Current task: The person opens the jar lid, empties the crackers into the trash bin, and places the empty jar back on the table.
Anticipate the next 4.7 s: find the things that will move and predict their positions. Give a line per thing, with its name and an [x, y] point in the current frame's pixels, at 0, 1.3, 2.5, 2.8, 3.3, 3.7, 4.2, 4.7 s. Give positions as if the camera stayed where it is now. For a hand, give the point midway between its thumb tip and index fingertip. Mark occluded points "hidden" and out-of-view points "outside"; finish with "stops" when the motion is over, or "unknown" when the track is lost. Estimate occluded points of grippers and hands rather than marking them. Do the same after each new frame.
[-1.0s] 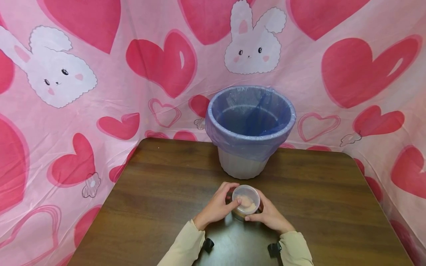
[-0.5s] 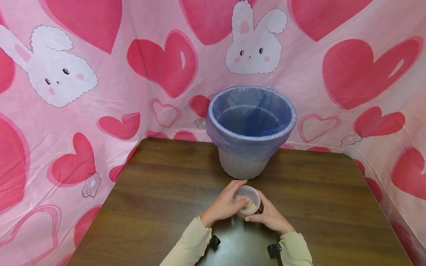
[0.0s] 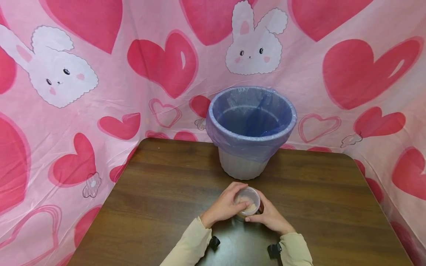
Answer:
left hand: [249, 196] [248, 197] [245, 196] [244, 196] [242, 196] [241, 195] [246, 193] [252, 194]

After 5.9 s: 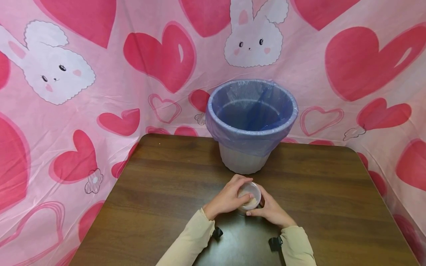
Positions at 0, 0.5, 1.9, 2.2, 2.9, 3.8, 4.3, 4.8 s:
left hand: [253, 190] [252, 189] [247, 188] [246, 188] [244, 189] [243, 190] stops

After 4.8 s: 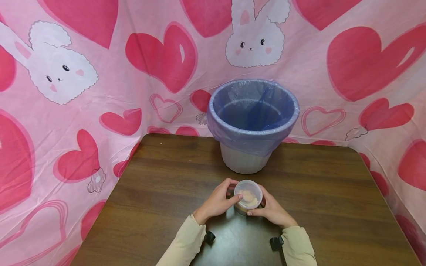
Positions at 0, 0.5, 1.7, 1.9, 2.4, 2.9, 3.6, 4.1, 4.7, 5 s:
left hand: [242, 192] [241, 192] [254, 196] [255, 195] [255, 196] [255, 196] [252, 197] stops

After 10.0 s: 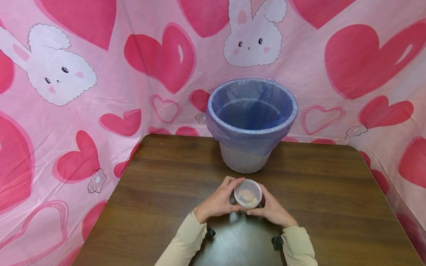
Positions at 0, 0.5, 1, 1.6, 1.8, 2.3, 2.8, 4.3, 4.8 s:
left hand: [244, 195] [246, 195] [250, 195] [255, 197] [255, 197] [255, 198] [251, 197] [244, 194] [248, 195]

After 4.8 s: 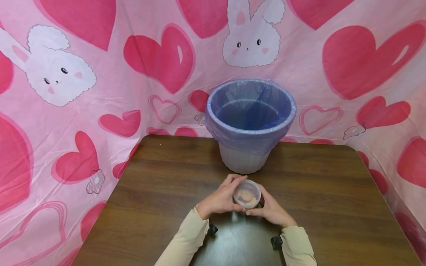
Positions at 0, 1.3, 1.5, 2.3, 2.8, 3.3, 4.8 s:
left hand: [247, 195] [254, 197] [254, 197] [255, 196] [256, 196] [256, 196] [251, 186]

